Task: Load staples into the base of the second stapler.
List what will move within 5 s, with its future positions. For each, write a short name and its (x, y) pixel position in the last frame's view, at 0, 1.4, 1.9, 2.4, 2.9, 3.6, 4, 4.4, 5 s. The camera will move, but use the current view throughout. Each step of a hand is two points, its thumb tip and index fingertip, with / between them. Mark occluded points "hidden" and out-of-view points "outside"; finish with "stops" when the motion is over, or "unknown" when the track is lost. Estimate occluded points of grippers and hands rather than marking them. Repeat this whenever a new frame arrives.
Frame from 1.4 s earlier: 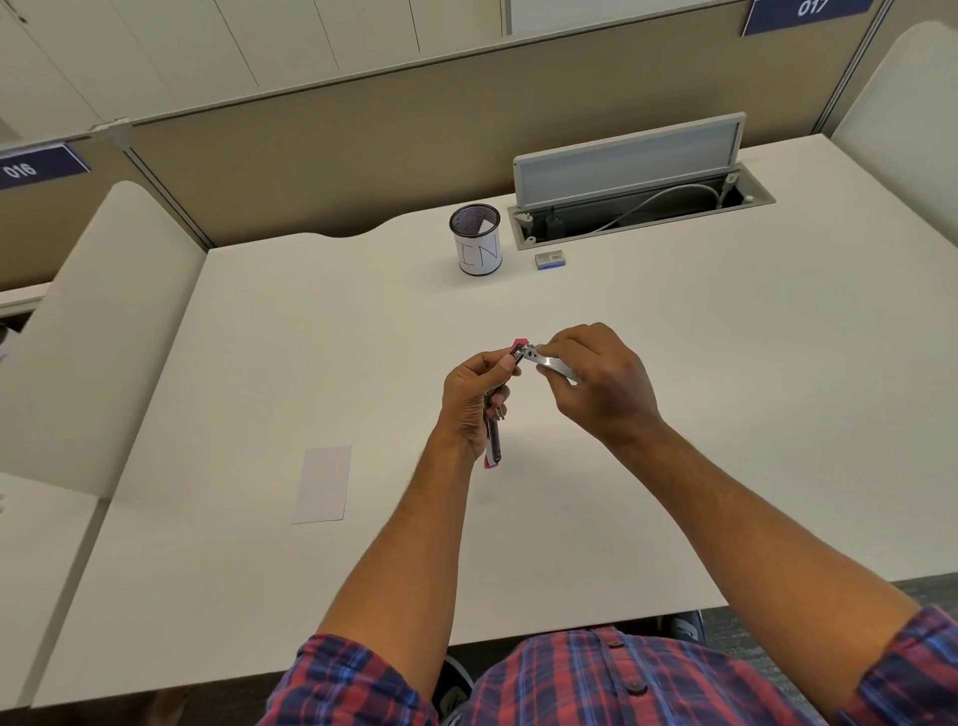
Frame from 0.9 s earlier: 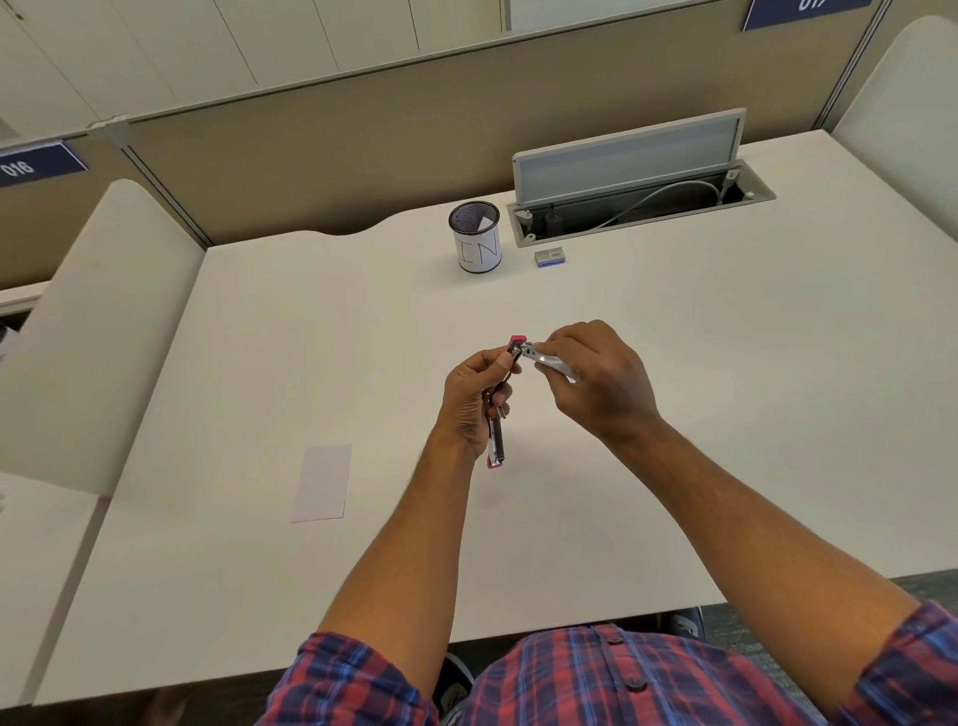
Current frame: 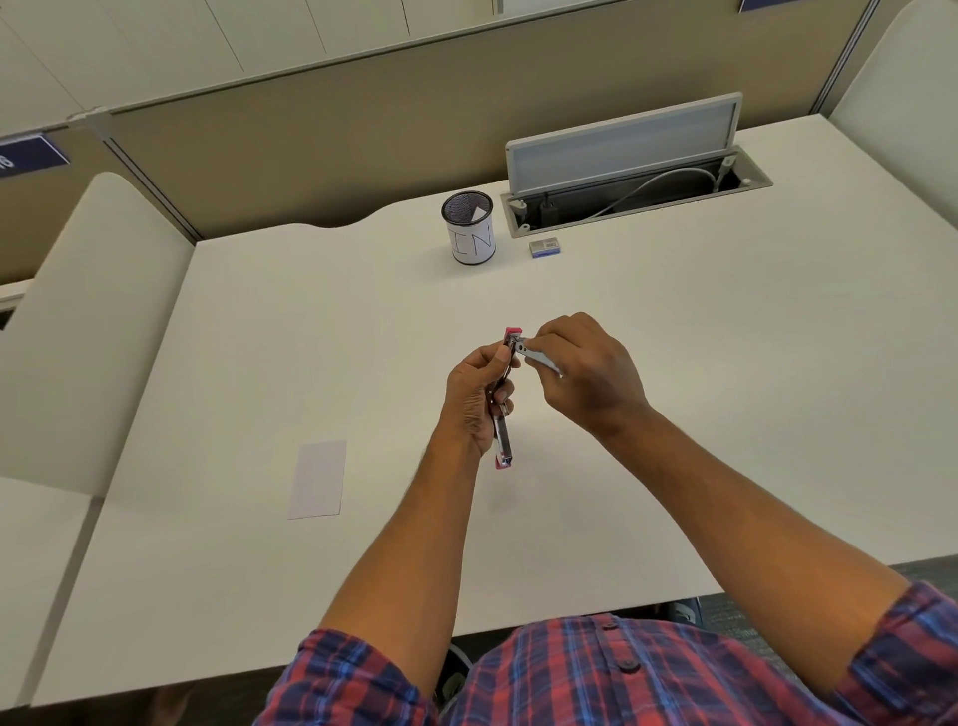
pink and metal stapler: (497, 400) (507, 406) (506, 404) (508, 397) (490, 387) (491, 379) (491, 377) (495, 382) (510, 395)
silver staple remover: (539, 358) (540, 350) (531, 362) (550, 345) (547, 350) (554, 351) (554, 349) (529, 341) (523, 342)
left hand: (509, 348)/(516, 357) (502, 358)/(515, 364) (503, 358)/(518, 359) (501, 339)/(526, 344) (505, 338)/(514, 342) (509, 348)/(513, 336) (511, 347)/(513, 335) (516, 341)/(513, 336) (502, 339)/(519, 343)
right hand: (543, 354)/(541, 351) (535, 354)/(535, 344) (543, 364)/(541, 362) (545, 346)/(547, 333) (536, 352)/(543, 335) (545, 346)/(551, 331) (548, 338)/(548, 330) (542, 340)/(536, 329) (540, 348)/(529, 336)

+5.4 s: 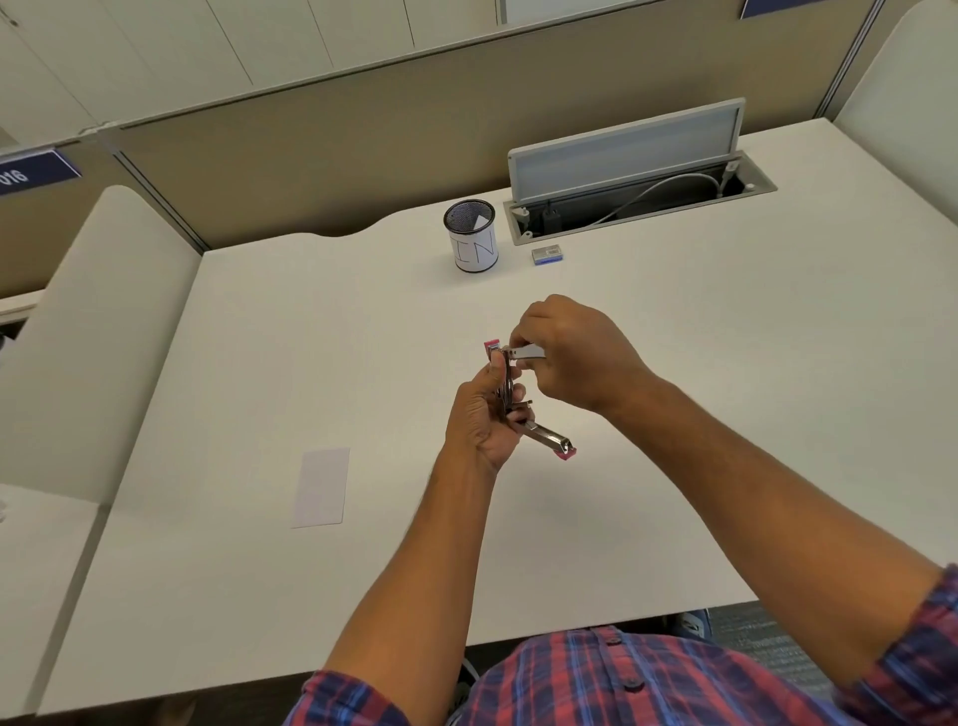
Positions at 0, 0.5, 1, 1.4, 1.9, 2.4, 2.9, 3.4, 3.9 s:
pink and metal stapler: (510, 410) (510, 410) (495, 389) (503, 390) (498, 405) (494, 413) (495, 418) stops
silver staple remover: (527, 352) (527, 357) (547, 332) (535, 317) (579, 324) (592, 375) (584, 377) (626, 365) (632, 365)
left hand: (506, 355)/(518, 365) (513, 359)/(521, 371) (480, 333)/(502, 332) (495, 332)/(516, 331) (496, 351)/(521, 346) (499, 367)/(524, 365) stops
right hand: (533, 361)/(521, 347) (538, 364)/(513, 346) (539, 346)/(534, 317) (525, 328)/(526, 304) (562, 325)/(574, 312) (578, 372)/(584, 367) (585, 380)/(582, 369) (634, 371)/(628, 370) (656, 375)/(652, 393)

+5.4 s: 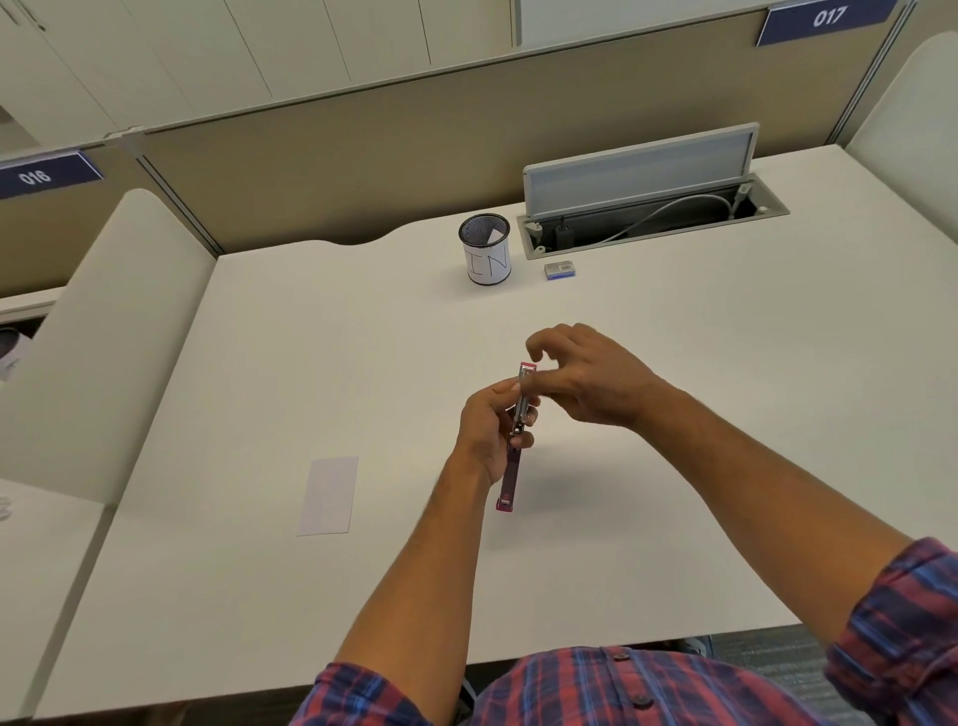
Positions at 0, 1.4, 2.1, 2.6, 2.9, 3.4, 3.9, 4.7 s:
left hand: (521, 392)/(541, 387) (492, 436)/(510, 428) (508, 444)/(516, 437) (515, 432)/(529, 417) (527, 423)/(544, 410) (517, 435)/(545, 414) (517, 430)/(544, 404) (509, 446)/(526, 436)
right hand: (541, 389)/(531, 386) (565, 411)/(556, 399) (557, 432)/(557, 430) (545, 376)/(552, 403) (554, 374)/(556, 400) (567, 368)/(568, 367) (523, 423)/(517, 415) (541, 450)/(534, 433)

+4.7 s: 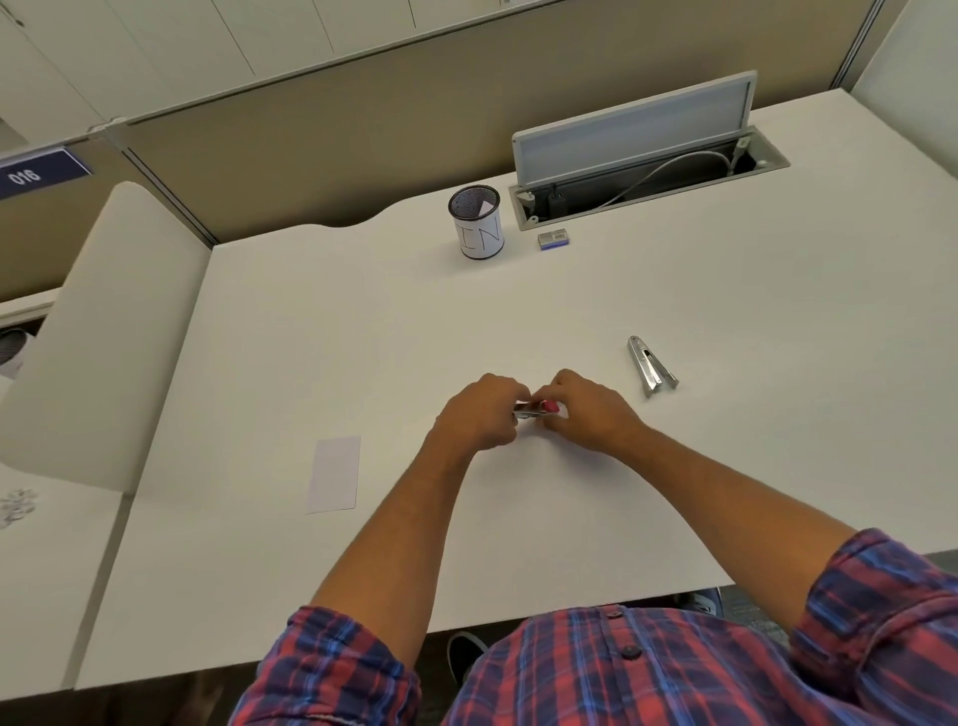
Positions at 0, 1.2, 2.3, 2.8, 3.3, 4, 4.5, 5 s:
pink and metal stapler: (524, 409) (503, 408) (501, 413) (508, 409) (520, 398) (505, 400) (506, 408) (503, 423)
left hand: (507, 417)/(523, 407) (514, 420)/(528, 411) (509, 423)/(502, 413) (516, 401)/(526, 406) (511, 405)/(521, 383) (510, 407)/(520, 391) (510, 409)/(527, 402) (522, 402)/(535, 402)
right hand: (539, 420)/(532, 403) (538, 351)/(555, 345) (518, 402)/(515, 403) (533, 381)/(534, 385) (533, 411)/(526, 389) (526, 371)/(525, 363) (520, 401)/(522, 397) (519, 394)/(523, 396)

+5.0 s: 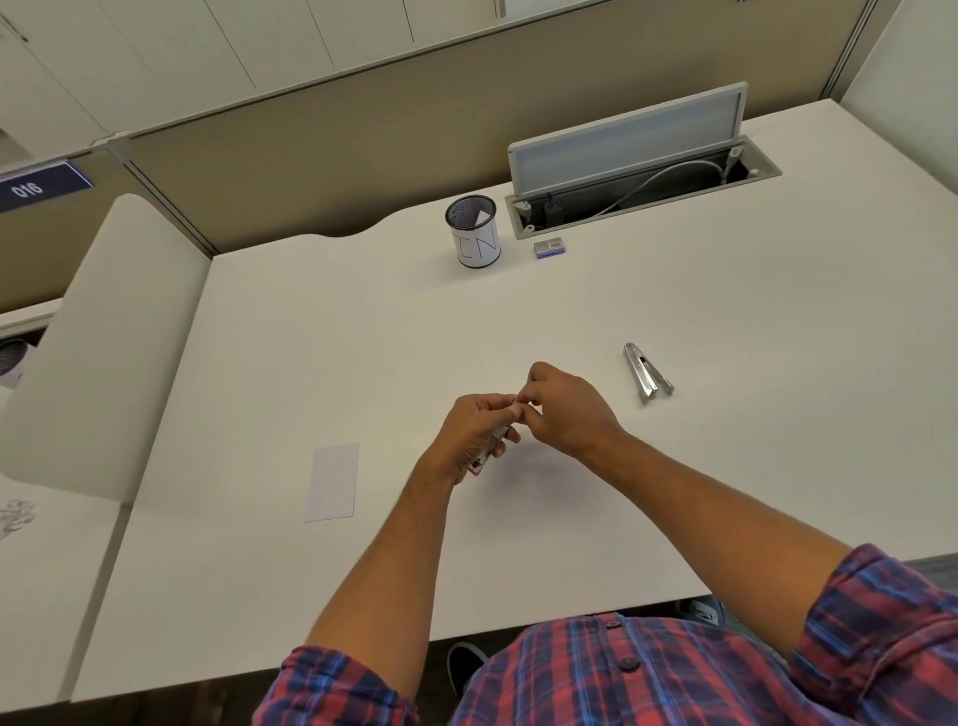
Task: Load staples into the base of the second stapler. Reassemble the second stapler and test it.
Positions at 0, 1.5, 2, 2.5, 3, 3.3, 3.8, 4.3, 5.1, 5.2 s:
pink and metal stapler: (500, 430) (513, 425) (522, 427) stops
left hand: (519, 409)/(532, 408) (517, 437)/(521, 428) (525, 432)/(528, 417) (535, 429)/(526, 400) (486, 284)/(469, 245) (463, 239)/(454, 214) (473, 235)/(463, 212) (516, 240)/(514, 231) (544, 258)/(538, 249) (540, 259)/(538, 249)
right hand: (516, 401)/(520, 403) (590, 384)/(579, 386) (588, 372)/(586, 374) (561, 381)/(561, 374) (491, 266)/(496, 262) (486, 212)/(488, 207) (473, 200)/(472, 196) (542, 207)/(543, 204) (564, 255)/(563, 237) (563, 256)/(562, 234)

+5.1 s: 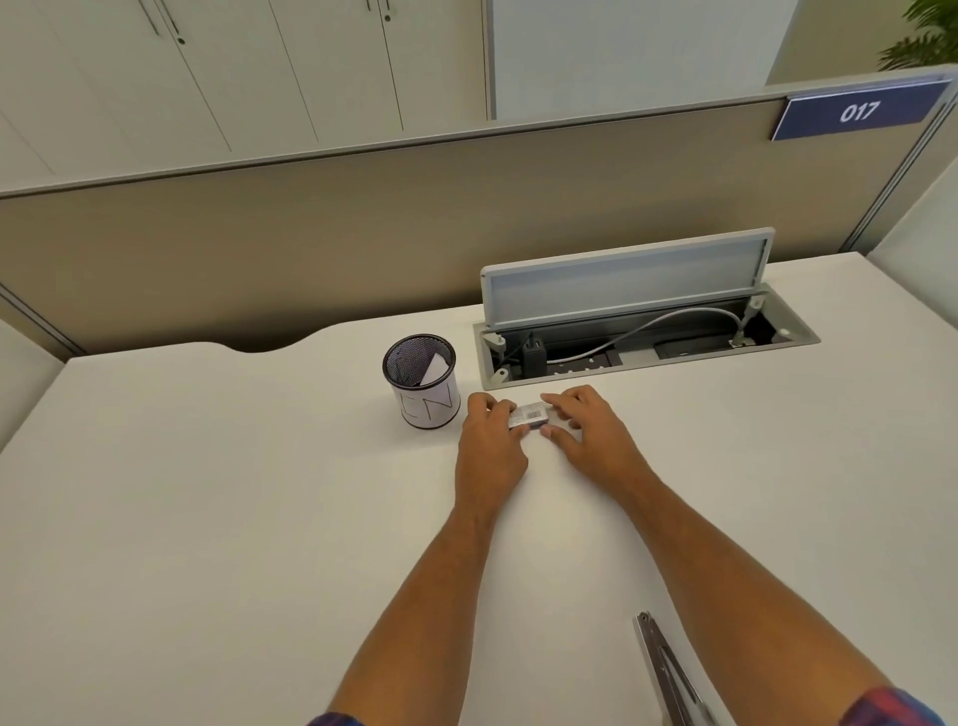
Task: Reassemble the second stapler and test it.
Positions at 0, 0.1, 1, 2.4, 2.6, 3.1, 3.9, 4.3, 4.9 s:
strip of staples: hidden hidden hidden hidden hidden (587, 398) (574, 413) (567, 421) (574, 419)
right hand: (546, 426)/(545, 397) (544, 427)/(545, 393) (578, 415)/(569, 409) (563, 410)/(566, 408) (561, 408)/(564, 402) (589, 397)/(589, 397) (562, 410)/(565, 407) (551, 416)/(550, 408) (558, 415)/(557, 407)

